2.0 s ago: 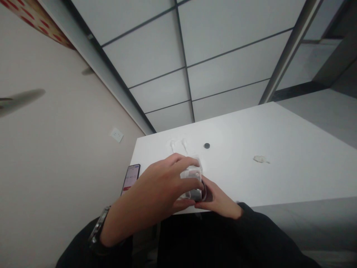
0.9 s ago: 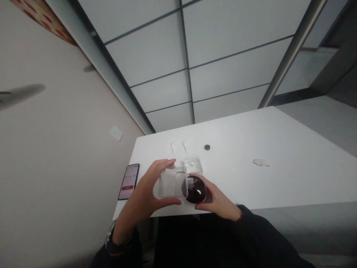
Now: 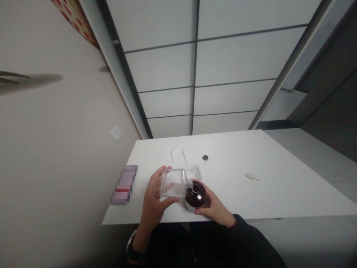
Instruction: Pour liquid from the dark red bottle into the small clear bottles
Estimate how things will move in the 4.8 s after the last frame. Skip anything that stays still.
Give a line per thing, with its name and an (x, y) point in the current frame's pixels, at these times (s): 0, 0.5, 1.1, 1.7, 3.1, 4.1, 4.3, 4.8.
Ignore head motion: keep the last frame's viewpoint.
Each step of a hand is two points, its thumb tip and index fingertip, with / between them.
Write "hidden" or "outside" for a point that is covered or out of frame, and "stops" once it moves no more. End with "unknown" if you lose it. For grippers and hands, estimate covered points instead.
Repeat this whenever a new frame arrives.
dark red bottle: (196, 196) (197, 196) (200, 199) (202, 200) (205, 201) (204, 199) (197, 196) (195, 196)
small clear square bottle: (174, 183) (191, 179) (208, 178) (220, 176) (239, 171) (232, 172) (206, 177) (165, 181)
left hand: (179, 198)/(164, 169) (187, 199)/(180, 161) (189, 202)/(193, 162) (189, 201)/(201, 164) (197, 195)/(211, 166) (192, 198)/(201, 163) (186, 197)/(180, 164) (170, 191)/(164, 171)

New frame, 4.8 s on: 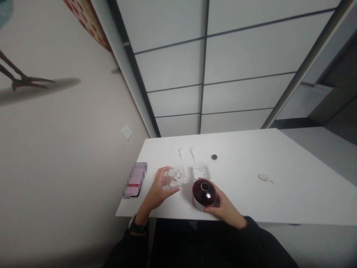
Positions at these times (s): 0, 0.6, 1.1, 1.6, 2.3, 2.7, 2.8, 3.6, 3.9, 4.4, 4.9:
dark red bottle: (204, 194) (206, 194) (242, 202) (243, 200) (206, 190) (201, 191) stops
small clear square bottle: (175, 177) (183, 167) (183, 167) (183, 167) (183, 167) (183, 167) (183, 167) (183, 167) (183, 167) hidden hidden
small clear square bottle: (201, 172) (201, 172) (201, 172) (204, 183) (180, 190) (180, 184) (179, 183) (177, 180) (179, 181) (182, 179) (182, 179)
left hand: (179, 188)/(173, 169) (190, 181)/(183, 154) (207, 182)/(209, 158) (209, 194)/(199, 174) (183, 201)/(174, 173) (181, 196)/(178, 168) (181, 195)/(178, 167) (180, 190)/(179, 164) (180, 193)/(183, 165) (181, 193)/(187, 165) (181, 193)/(189, 164)
right hand: (202, 210)/(198, 179) (204, 209)/(202, 180) (235, 209)/(236, 186) (237, 206)/(240, 185) (205, 202)/(206, 179) (201, 206)/(203, 176) stops

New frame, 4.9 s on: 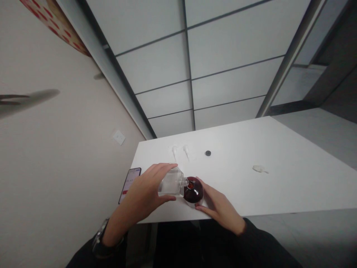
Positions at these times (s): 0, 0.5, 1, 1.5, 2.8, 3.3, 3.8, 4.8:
left hand: (172, 197)/(177, 167) (172, 197)/(177, 167) (170, 198)/(177, 167) (170, 195)/(177, 166) (166, 195)/(178, 166) stops

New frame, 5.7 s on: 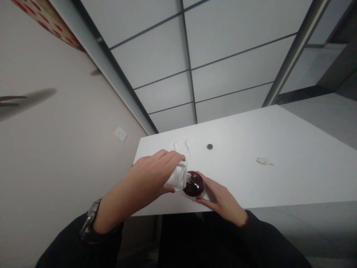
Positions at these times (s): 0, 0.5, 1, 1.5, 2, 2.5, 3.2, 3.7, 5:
dark red bottle: (194, 185) (195, 186) (196, 186) (197, 186) (198, 188) (200, 188) (200, 192) (201, 192) (197, 187)
small clear square bottle: (177, 176) (178, 177) (182, 178) (185, 179) (189, 180) (191, 180) (195, 181) (197, 182) (193, 176)
left hand: (168, 191)/(180, 166) (169, 192)/(181, 168) (172, 192)/(185, 169) (177, 190)/(192, 172) (183, 191)/(198, 176) (185, 192)/(194, 172) (191, 192)/(198, 177) (193, 193)/(199, 176) (189, 186)/(198, 175)

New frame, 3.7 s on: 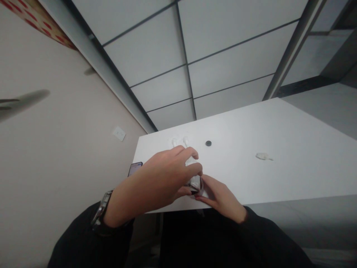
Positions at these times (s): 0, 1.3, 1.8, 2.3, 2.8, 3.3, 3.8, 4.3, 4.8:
dark red bottle: (199, 190) (195, 184) stops
small clear square bottle: hidden hidden (172, 170) (172, 170) (174, 166) (175, 162) (179, 164) (176, 163) (176, 163)
small clear square bottle: (193, 181) (191, 177) (178, 177) (143, 174) (188, 152) (192, 160) (189, 158) (186, 161) (186, 161)
left hand: (189, 192)/(195, 175) (185, 185)/(194, 174) (179, 186)/(185, 170) (153, 179)/(147, 150) (191, 162)/(184, 139) (180, 168)/(170, 149) (185, 171)/(176, 149) (174, 168)/(165, 145) (161, 152)/(161, 151)

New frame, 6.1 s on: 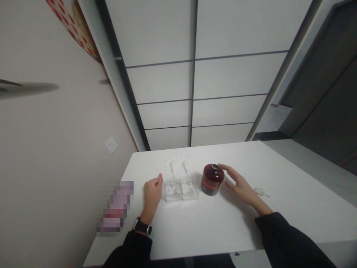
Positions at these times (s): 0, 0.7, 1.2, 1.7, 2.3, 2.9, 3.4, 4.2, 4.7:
dark red bottle: (212, 179) (214, 181) (225, 206) (219, 206) (218, 205) (219, 201) (219, 201) (220, 203) hidden
small clear square bottle: (173, 191) (167, 209) (198, 222) (200, 223) (202, 225) (203, 225) (204, 225) (205, 226) (207, 228)
left hand: (161, 175)/(155, 188) (169, 219)/(162, 196) (199, 236)/(189, 205) (200, 237)/(190, 205) (203, 240)/(190, 206) (204, 239)/(190, 205) (203, 240)/(190, 205) (207, 246)/(190, 208) (211, 246)/(192, 210)
right hand: (224, 182)/(218, 166) (209, 188)/(211, 170) (220, 215)/(218, 184) (221, 210)/(214, 186) (224, 206)/(211, 187) (224, 203)/(209, 187) (223, 202)/(209, 186) (227, 204)/(211, 191) unknown

